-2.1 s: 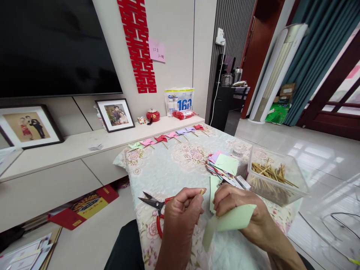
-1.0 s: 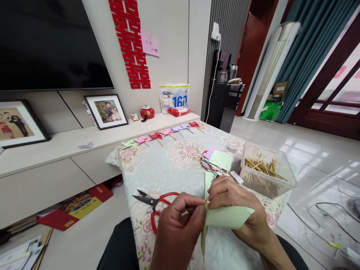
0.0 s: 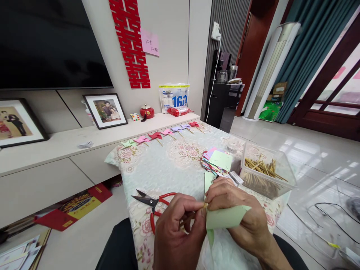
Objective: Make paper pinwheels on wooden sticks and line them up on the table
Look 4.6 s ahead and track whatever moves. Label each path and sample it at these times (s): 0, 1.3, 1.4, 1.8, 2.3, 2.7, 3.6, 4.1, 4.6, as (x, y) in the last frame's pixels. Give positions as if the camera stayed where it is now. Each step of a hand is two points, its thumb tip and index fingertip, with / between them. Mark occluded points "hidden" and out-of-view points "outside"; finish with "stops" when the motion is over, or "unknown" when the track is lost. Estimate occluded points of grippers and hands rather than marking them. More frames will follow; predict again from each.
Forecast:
light green paper pinwheel: (220, 219) (218, 216) (217, 216) (218, 217) (217, 217) (213, 208) (193, 199) stops
left hand: (202, 208)/(205, 213) (198, 208)/(204, 208) (198, 209)/(205, 209) (197, 211)/(205, 210) (194, 215)/(206, 212) (195, 214)/(206, 213) (196, 200)/(192, 210) (197, 200)/(191, 217) (196, 198)/(190, 209)
right hand: (216, 208)/(210, 215) (214, 202)/(207, 209) (214, 202)/(207, 210) (214, 202)/(207, 212) (213, 202)/(214, 212) (208, 202)/(208, 194) (203, 197)/(197, 181) (204, 190)/(194, 188) (205, 189)/(194, 187)

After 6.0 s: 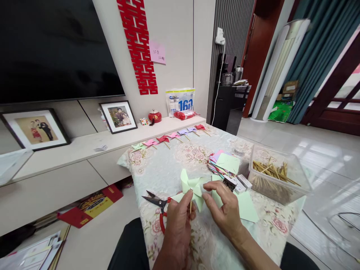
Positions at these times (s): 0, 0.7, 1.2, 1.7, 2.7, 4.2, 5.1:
light green paper pinwheel: (192, 191) (189, 189) (183, 183) (188, 177) (191, 175) (145, 146) (158, 141)
wooden stick: (191, 207) (191, 207) (188, 202) (191, 191) (194, 194) (152, 152) (163, 147)
right hand: (207, 193)/(205, 189) (202, 197)/(200, 190) (187, 214)/(194, 222) (189, 208)/(194, 217) (190, 205)/(197, 214) (152, 156)/(155, 155) (163, 151)/(165, 150)

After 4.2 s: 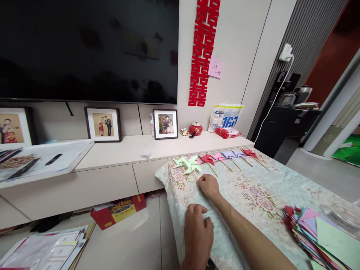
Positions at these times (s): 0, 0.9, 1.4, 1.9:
light green paper pinwheel: (191, 164) (203, 161) (200, 158) (186, 162)
wooden stick: (197, 175) (209, 170) (205, 167) (191, 170)
right hand: (198, 180)/(200, 179) (208, 176)/(211, 175) (204, 172)/(206, 171) (193, 173)/(195, 171)

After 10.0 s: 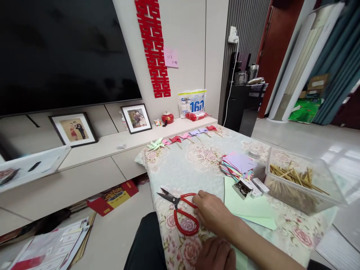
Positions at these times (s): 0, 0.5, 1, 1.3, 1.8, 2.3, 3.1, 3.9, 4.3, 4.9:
red-handled scissors: (176, 201) (196, 174) (198, 171) stops
light green paper sheet: (240, 257) (226, 247) (213, 238) (209, 232) (206, 230) (207, 230) (208, 231) (207, 230) (208, 230) (204, 230)
small white box: (260, 186) (260, 186) (260, 186) (260, 186) (260, 186) (260, 186) (260, 185) (267, 214) (266, 214) (263, 213)
right hand: (200, 210)/(197, 208) (204, 183)/(203, 182) (226, 215)/(224, 215) (226, 263)/(216, 236) (218, 233)/(222, 238) (253, 199)/(251, 194) (265, 191)/(270, 191) (280, 212)/(286, 222) (250, 214)/(248, 213) (215, 227)/(221, 234)

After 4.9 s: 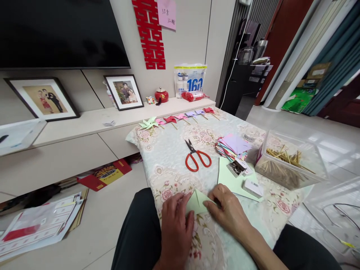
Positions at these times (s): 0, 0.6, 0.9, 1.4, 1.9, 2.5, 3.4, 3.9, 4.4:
left hand: (187, 209)/(191, 195) (202, 223)/(207, 212) (203, 223)/(207, 212) (204, 231)/(206, 216) (202, 231)/(204, 214) (187, 235)/(188, 218) (196, 252)/(198, 229) (196, 242)/(197, 219) (195, 245)/(197, 227)
right hand: (208, 200)/(213, 206) (208, 201)/(210, 203) (211, 200)/(208, 197) (210, 206)/(203, 204) (215, 225)/(206, 212) (227, 222)/(214, 211) (215, 212)/(209, 202) (214, 220)/(212, 201) (213, 214)/(210, 199)

